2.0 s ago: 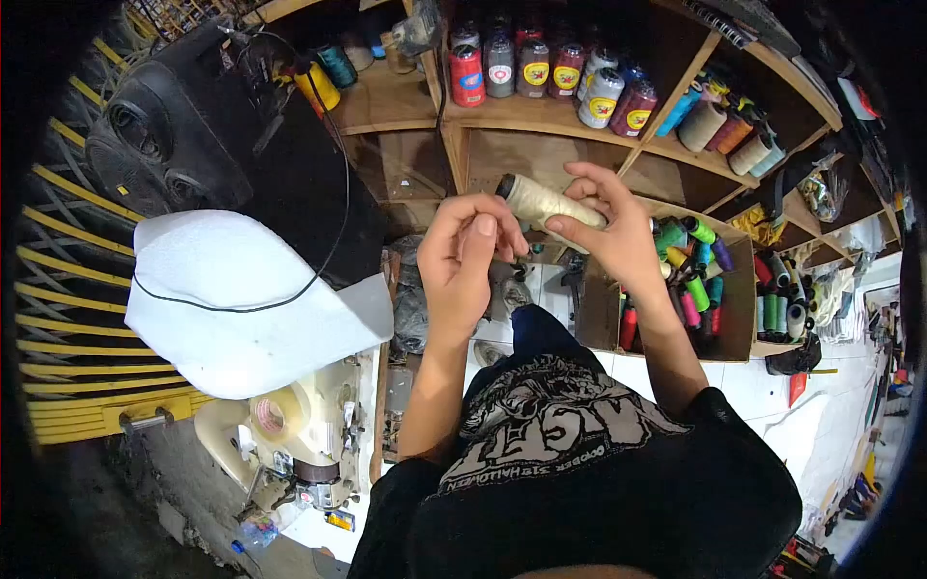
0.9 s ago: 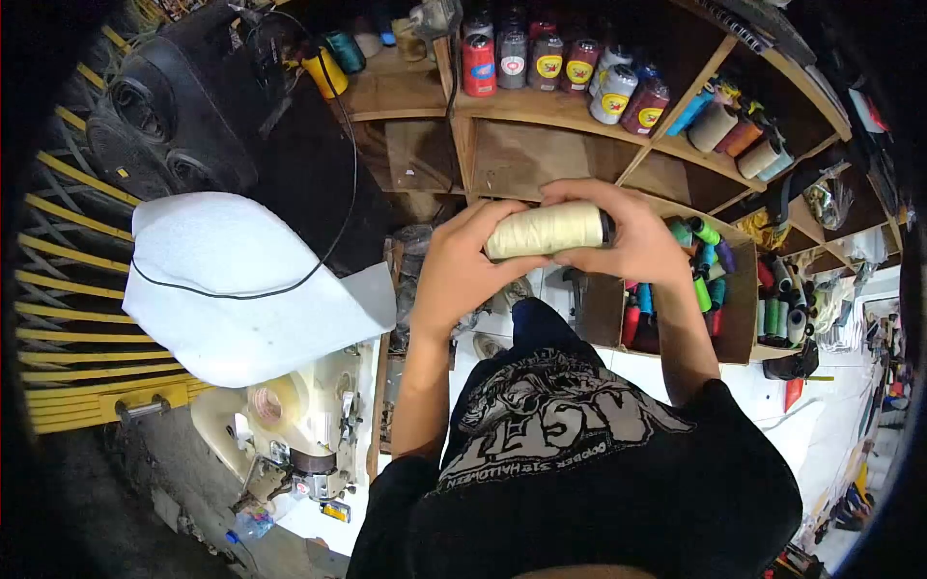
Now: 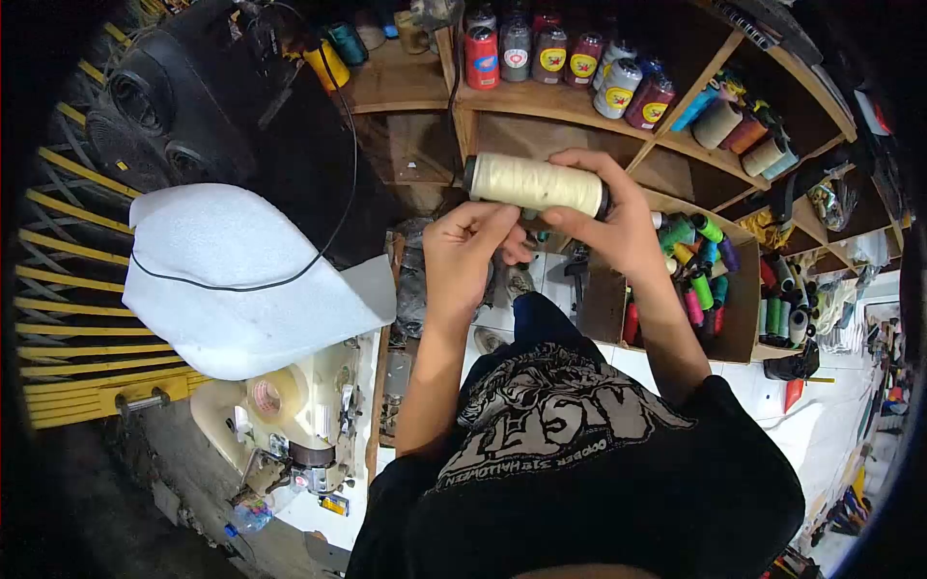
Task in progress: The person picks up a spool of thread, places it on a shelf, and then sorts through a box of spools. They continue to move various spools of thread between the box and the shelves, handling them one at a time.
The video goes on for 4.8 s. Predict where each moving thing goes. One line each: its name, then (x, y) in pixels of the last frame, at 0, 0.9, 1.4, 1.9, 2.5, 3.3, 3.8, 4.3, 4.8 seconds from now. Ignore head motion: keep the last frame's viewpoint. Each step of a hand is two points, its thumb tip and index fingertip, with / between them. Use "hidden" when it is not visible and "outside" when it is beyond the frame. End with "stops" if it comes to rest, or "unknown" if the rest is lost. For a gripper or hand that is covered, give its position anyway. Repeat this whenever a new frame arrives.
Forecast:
cream thread spool: (536, 184) (533, 179) (478, 183) (365, 39) (380, 30) (384, 31) hidden hidden hidden
neon green thread spool: hidden hidden hidden hidden hidden hidden (715, 282) (701, 286) (696, 303)
pink thread spool: hidden hidden hidden hidden hidden hidden hidden (693, 306) (714, 291)
left hand: (507, 212)/(515, 213) (476, 200)/(492, 216) (487, 189)/(467, 169) (380, 38)/(354, 38) (387, 32)/(365, 29) (381, 59)/(374, 50) (655, 265)/(660, 262) (677, 295)/(676, 288) (691, 291)/(686, 291)
right hand: (548, 216)/(560, 163) (544, 204)/(555, 161) (507, 226)/(506, 172) (640, 205)/(643, 179) (661, 229)/(662, 218) (671, 283)/(670, 266) (683, 279)/(684, 281) (697, 298)/(711, 286) (709, 299)/(713, 291)

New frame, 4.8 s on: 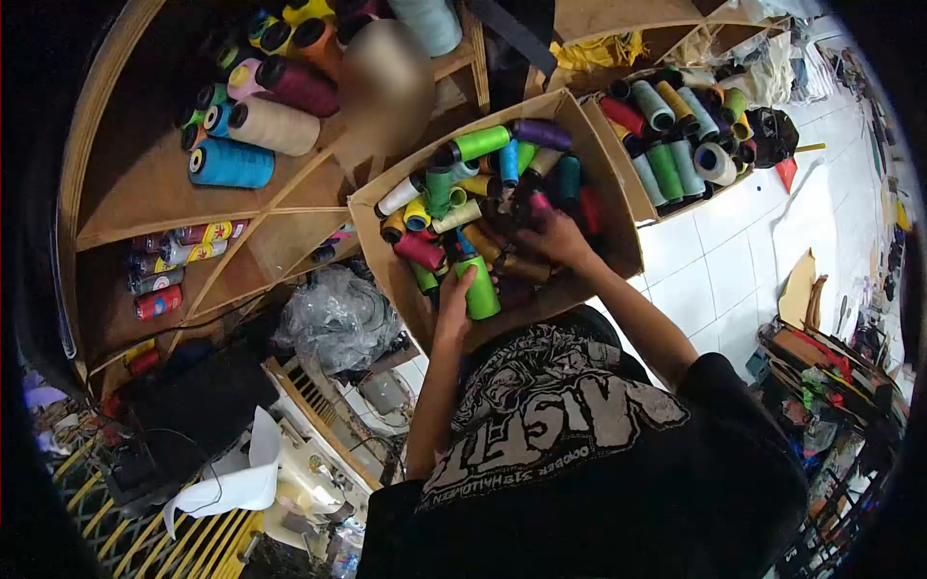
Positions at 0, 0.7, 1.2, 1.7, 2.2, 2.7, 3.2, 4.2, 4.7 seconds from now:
neon green thread spool: (477, 288) (460, 292) (461, 304) (435, 344) (436, 351) (418, 380) (366, 431) (260, 491) (221, 474)
pink thread spool: (540, 208) (531, 205) (497, 261) (451, 308) (450, 318) (434, 341) (387, 394) (270, 457) (224, 440)
golden brown thread spool: (481, 242) (481, 242) (481, 242) (481, 242) (481, 242) (445, 293) (408, 347) (273, 411) (221, 403)
dark brown thread spool: hidden hidden hidden hidden (488, 246) (459, 294) (376, 435) (184, 393) (126, 337)
left hand: (472, 268)/(478, 258) (454, 273)/(460, 264) (458, 285)/(459, 272) (427, 337)/(432, 299) (425, 341)/(433, 305) (407, 374)/(406, 327) (347, 430)/(368, 386) (252, 487)/(236, 438) (218, 478)/(202, 422)
right hand: (524, 238)/(536, 213) (537, 226)/(554, 201) (496, 268)/(487, 256) (497, 253)/(507, 231) (493, 259)/(496, 244) (465, 298)/(469, 278) (409, 437)/(401, 408) (204, 389)/(192, 362) (137, 334)/(132, 322)

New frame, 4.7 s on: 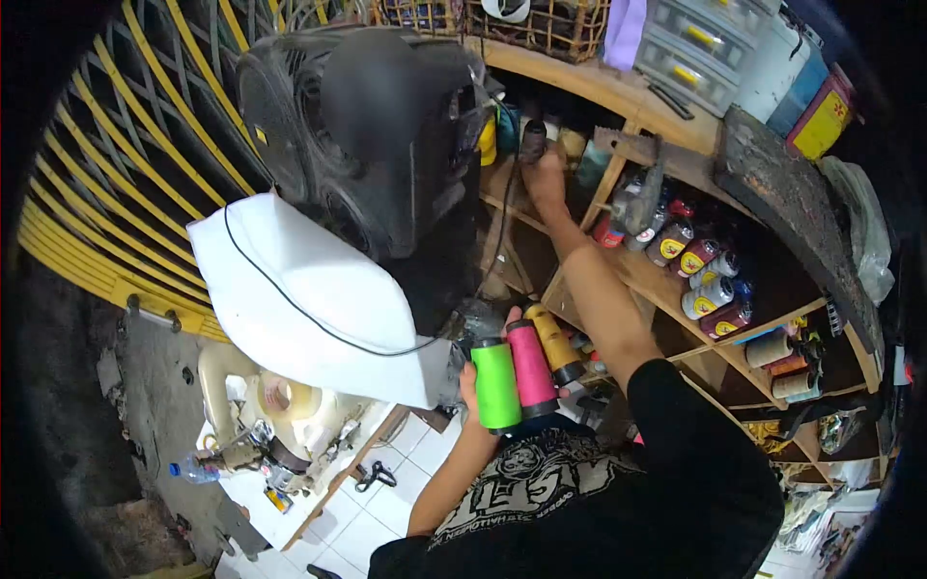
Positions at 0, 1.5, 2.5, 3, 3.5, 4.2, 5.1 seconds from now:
neon green thread spool: (495, 384) (504, 352) (504, 348) (510, 344) (522, 328) (518, 340) (533, 275)
pink thread spool: (530, 368) (538, 339) (537, 335) (541, 331) (552, 287) (479, 150) (482, 155)
golden brown thread spool: (553, 342) (562, 321) (504, 130) (522, 130) stops
left hand: (462, 368)/(517, 314) (468, 325)/(530, 304) (476, 325)/(521, 293) (483, 319)/(523, 290) (497, 306)/(527, 290) (505, 318)/(519, 304) (491, 282)/(507, 260)
right hand: (524, 155)/(535, 147) (550, 309)/(559, 303) (513, 146)/(508, 145) (512, 208)/(509, 206) (554, 283)/(551, 288) (492, 171)/(497, 165) (531, 286)/(548, 273)

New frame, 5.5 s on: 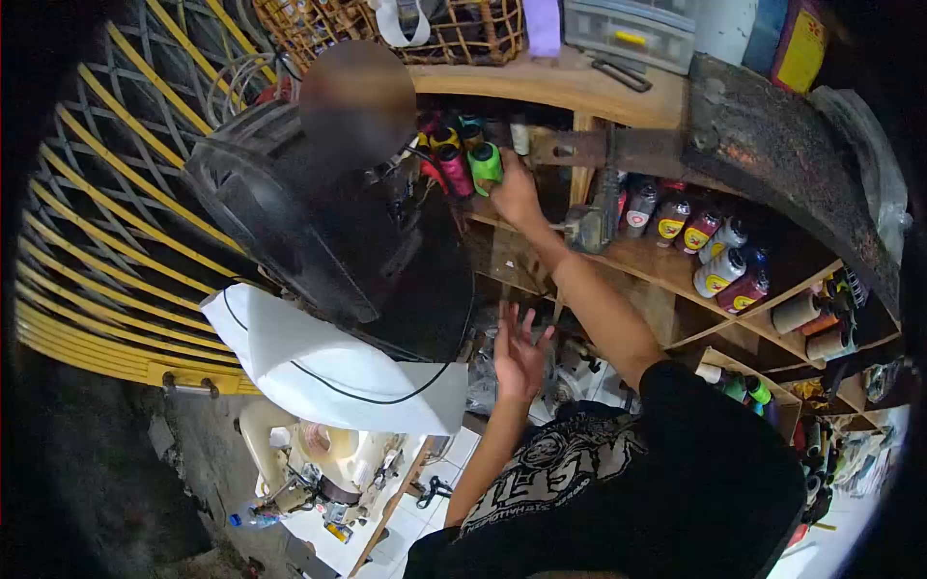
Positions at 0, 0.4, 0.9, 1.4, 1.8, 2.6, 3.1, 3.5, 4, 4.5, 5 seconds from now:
bright blue thread spool: hidden hidden hidden (710, 445) (699, 428) (705, 457) (696, 460) (709, 466) (703, 468) (707, 459) (687, 440)
red thread spool: hidden hidden hidden (663, 459) (663, 459) (663, 459) (683, 453) (698, 447) (696, 450) (696, 441) hidden
maroon thread spool: hidden hidden hidden hidden hidden (689, 482) (689, 482) (689, 482) (683, 478) (678, 475) (767, 509)
left hand: (500, 322)/(507, 300) (500, 327)/(508, 304) (533, 362)/(542, 338) (628, 401)/(634, 399) (706, 421)/(706, 422) (699, 443)/(694, 437) (688, 452)/(684, 438) (695, 459)/(696, 440) (692, 467)/(691, 440) (688, 452)/(689, 413) (664, 426)/(688, 422)
right hand: (482, 181)/(499, 153) (479, 176)/(497, 152) (493, 194)/(507, 177) (679, 422)/(681, 411) (688, 434)/(689, 435) (731, 445)/(717, 451) (687, 450)/(693, 436) (704, 443)/(699, 433) (658, 483)/(667, 454) (666, 489)/(669, 460) (731, 513)/(737, 490)

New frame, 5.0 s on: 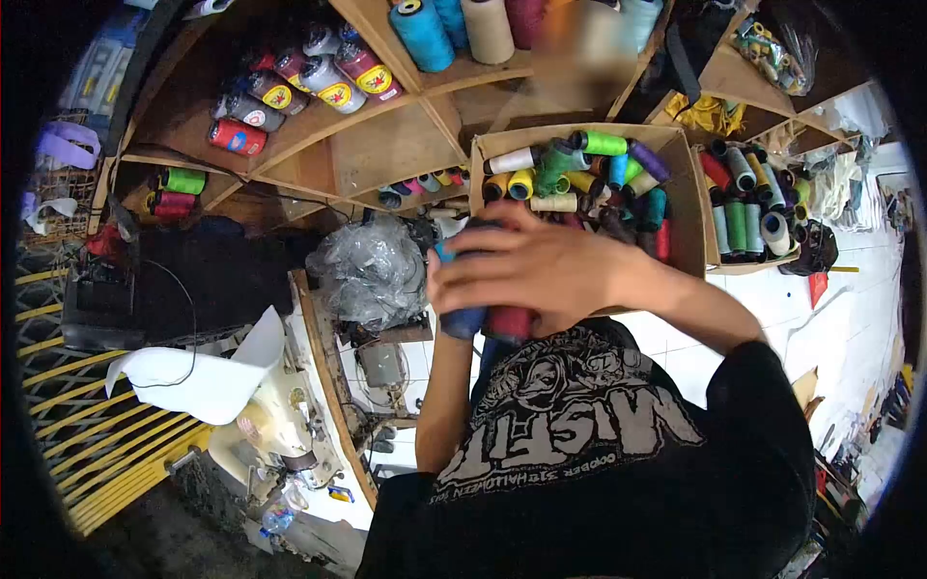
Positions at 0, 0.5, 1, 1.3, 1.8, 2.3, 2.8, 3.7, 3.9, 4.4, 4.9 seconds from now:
bright blue thread spool: (445, 253) (449, 330) (316, 383) (260, 397) (245, 380) (237, 361) (239, 351) (249, 332) (254, 319) (259, 325) (256, 339)
red thread spool: hidden hidden hidden (305, 368) (281, 345) (270, 323) (272, 314) (281, 294) (281, 294) (281, 294) (279, 310)
navy thread spool: (466, 297) (455, 338) (288, 398) (243, 407) (228, 382) (217, 356) (219, 343) (229, 321) (221, 312) (137, 255) (185, 155)
maroon thread spool: (508, 317) (398, 362) (321, 391) (239, 377) (255, 254) (183, 202) (188, 151) stops
left hand: (427, 251)/(468, 229) (442, 325)/(474, 285) (319, 375)/(347, 301) (267, 392)/(293, 322) (251, 373)/(270, 317) (243, 357)/(258, 299) (244, 347)/(260, 295) (254, 323)/(270, 285) (257, 306)/(275, 280) (262, 313)/(277, 284) (260, 326)/(275, 297)
right hand: (532, 327)/(453, 297) (530, 347)/(483, 366) (374, 378)/(323, 383) (281, 369)/(240, 362) (266, 236)/(271, 241) (193, 221)/(190, 197) (195, 161)/(189, 141) (230, 233)/(238, 217) (254, 313)/(263, 271) (168, 206)/(179, 195) (212, 124)/(208, 130)

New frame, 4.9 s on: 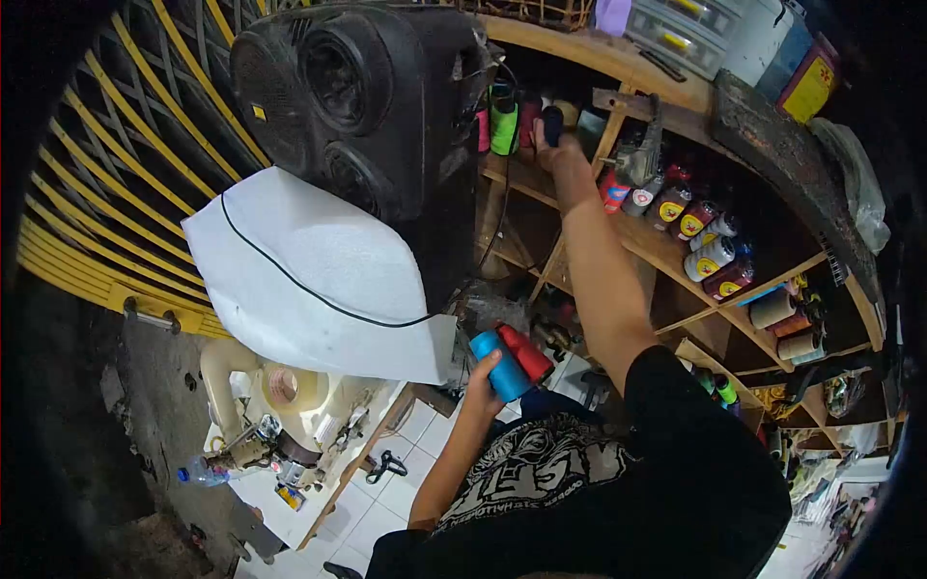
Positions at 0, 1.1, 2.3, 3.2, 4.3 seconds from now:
bright blue thread spool: (500, 365) (502, 367) (517, 194) (581, 141) (584, 143)
red thread spool: (524, 353) (526, 352) (581, 231) (595, 231) (556, 138)
left hand: (499, 351)/(513, 332) (500, 352)/(511, 336) (537, 181)/(514, 164) (568, 161)/(564, 144) (552, 164)/(540, 137)
right hand: (560, 124)/(546, 120) (551, 143)/(550, 136) (581, 237)/(585, 219) (603, 236)/(596, 228) (627, 288)/(627, 271)

